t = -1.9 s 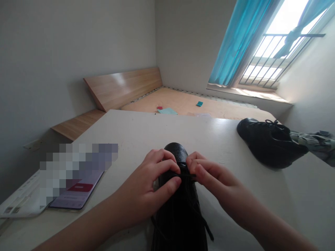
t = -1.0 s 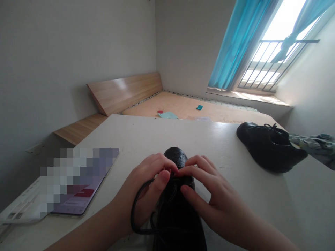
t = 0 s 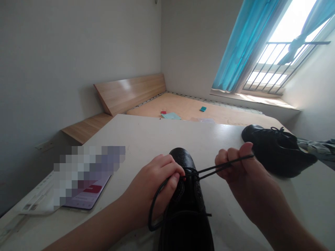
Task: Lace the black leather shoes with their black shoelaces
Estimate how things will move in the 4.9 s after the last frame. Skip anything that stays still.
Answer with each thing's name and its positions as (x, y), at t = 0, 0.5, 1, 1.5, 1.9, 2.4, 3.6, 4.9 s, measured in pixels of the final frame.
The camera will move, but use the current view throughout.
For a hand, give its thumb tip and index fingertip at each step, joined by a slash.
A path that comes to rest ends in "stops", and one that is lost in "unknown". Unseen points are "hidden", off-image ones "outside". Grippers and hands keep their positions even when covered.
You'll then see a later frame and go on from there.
black shoelace: (202, 173) (200, 173) (208, 193) (201, 194) (188, 174) (150, 177) (217, 165) (173, 167)
left hand: (175, 173)/(183, 182) (182, 174)/(186, 179) (170, 192)/(188, 188) (176, 172)/(180, 176) (178, 166)/(169, 182) (136, 146)/(115, 215) (181, 175)/(179, 182) (165, 148)/(157, 176)
right hand: (240, 142)/(239, 173) (229, 145)/(229, 176) (261, 150)/(252, 205) unknown

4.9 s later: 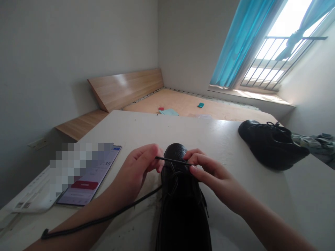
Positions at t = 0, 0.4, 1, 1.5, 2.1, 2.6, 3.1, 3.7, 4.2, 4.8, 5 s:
black shoelace: (170, 162) (182, 139) (187, 145) (185, 153) (199, 140) (180, 163) (230, 143) (208, 174) (209, 177) stops
left hand: (161, 143)/(154, 171) (159, 156)/(157, 153) (162, 145)/(164, 163) (170, 158)/(166, 164) (170, 153)/(173, 162) (181, 190)/(203, 164) (183, 203)/(197, 182) (167, 196)/(179, 178) (164, 183)/(170, 174) (164, 190)/(175, 166) (169, 185)/(175, 171)
right hand: (187, 165)/(191, 175) (212, 143)/(218, 158) (229, 136)/(217, 143) (193, 166)/(200, 171) (215, 142)/(223, 148) (177, 195)/(172, 165) (246, 131)/(245, 146) (201, 157)/(216, 174) (178, 218)/(181, 228) (194, 188)/(178, 186) (170, 244)/outside

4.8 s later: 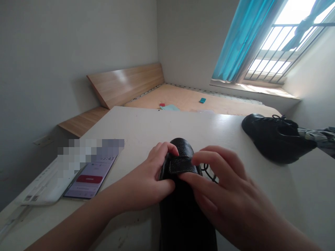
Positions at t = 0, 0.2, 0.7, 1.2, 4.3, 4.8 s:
black leather shoe: (186, 199) (185, 192) (183, 188) (181, 188) (185, 203) (190, 209)
left hand: (168, 183)/(179, 160) (173, 178)/(178, 165) (172, 179)/(179, 166) (172, 179)/(180, 166) (174, 181)/(187, 168) (175, 183)/(195, 181)
right hand: (199, 181)/(182, 179) (175, 234)/(183, 243) (181, 232)/(177, 226) (196, 240)/(183, 223) unknown

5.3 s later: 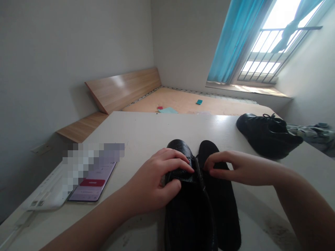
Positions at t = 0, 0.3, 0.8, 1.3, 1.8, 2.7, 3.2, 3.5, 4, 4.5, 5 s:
black leather shoe: (188, 199) (189, 200) (189, 200) (190, 200) (190, 221) (195, 211) (195, 209) (195, 211) (190, 214) (189, 213) (175, 171)
black shoelace: (211, 169) (211, 169) (211, 169) (211, 169) (211, 169) (211, 169) (210, 173) (238, 146) (172, 172) (178, 195) (155, 150)
black insole: hidden (220, 191) (224, 182) (235, 156) (181, 172) (186, 182) (187, 184) (188, 186) (187, 188) (187, 188) (170, 136)
left hand: (174, 182)/(193, 177) (177, 185)/(193, 177) (176, 185)/(193, 178) (183, 178)/(193, 178) (172, 151)/(180, 166) (182, 185)/(189, 194) (185, 195)/(191, 194) (184, 190)/(189, 194) (157, 150)/(158, 157) (180, 190)/(198, 161) (153, 157)/(167, 144)

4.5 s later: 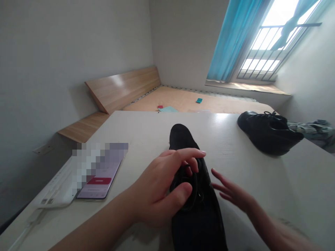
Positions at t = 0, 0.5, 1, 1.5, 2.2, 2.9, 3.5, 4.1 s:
black leather shoe: (198, 206) (180, 168) (126, 119) (115, 119) (118, 121) stops
black shoelace: (192, 187) (174, 144) (121, 106) (110, 109) stops
black insole: (195, 183) (176, 134) (127, 99) (120, 99) stops
black leather shoe: (269, 133) (269, 133) (269, 133) (269, 133) (269, 133) (269, 134) (202, 183) (202, 191)
black shoelace: (271, 115) (271, 115) (271, 115) (271, 115) (271, 115) (276, 117) (203, 147) (206, 152)
left hand: (189, 184)/(206, 156) (162, 154)/(175, 141) (173, 167)/(190, 155) (174, 164)/(189, 153) (178, 161)/(191, 160) (178, 161)/(191, 161) (175, 154)/(185, 153) (193, 179)/(197, 161)
right hand: (229, 240)/(223, 179) (181, 193)/(184, 163) (113, 132)/(125, 117) (121, 124)/(135, 110) (283, 133)/(294, 124) (268, 136)/(275, 135) (215, 220)/(210, 238) (209, 174)/(201, 173)

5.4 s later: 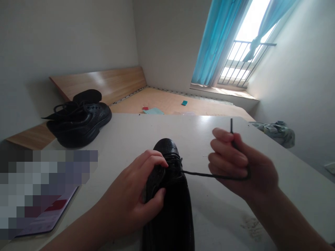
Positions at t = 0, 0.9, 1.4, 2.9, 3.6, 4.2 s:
black leather shoe: (169, 199) (165, 201) (164, 204) (167, 205) (165, 204) (165, 207)
black shoelace: (204, 175) (161, 180) hidden (182, 191) (140, 187) (159, 166)
left hand: (158, 186)/(169, 170) (158, 186)/(152, 189) (161, 185)/(159, 185) (158, 165)/(163, 164) (139, 185)/(138, 227) (122, 158)/(121, 185)
right hand: (222, 131)/(228, 146) (177, 182)/(170, 177) (193, 165)/(207, 180) (210, 134)/(193, 162) (176, 163)/(167, 163) (186, 147)/(181, 156)

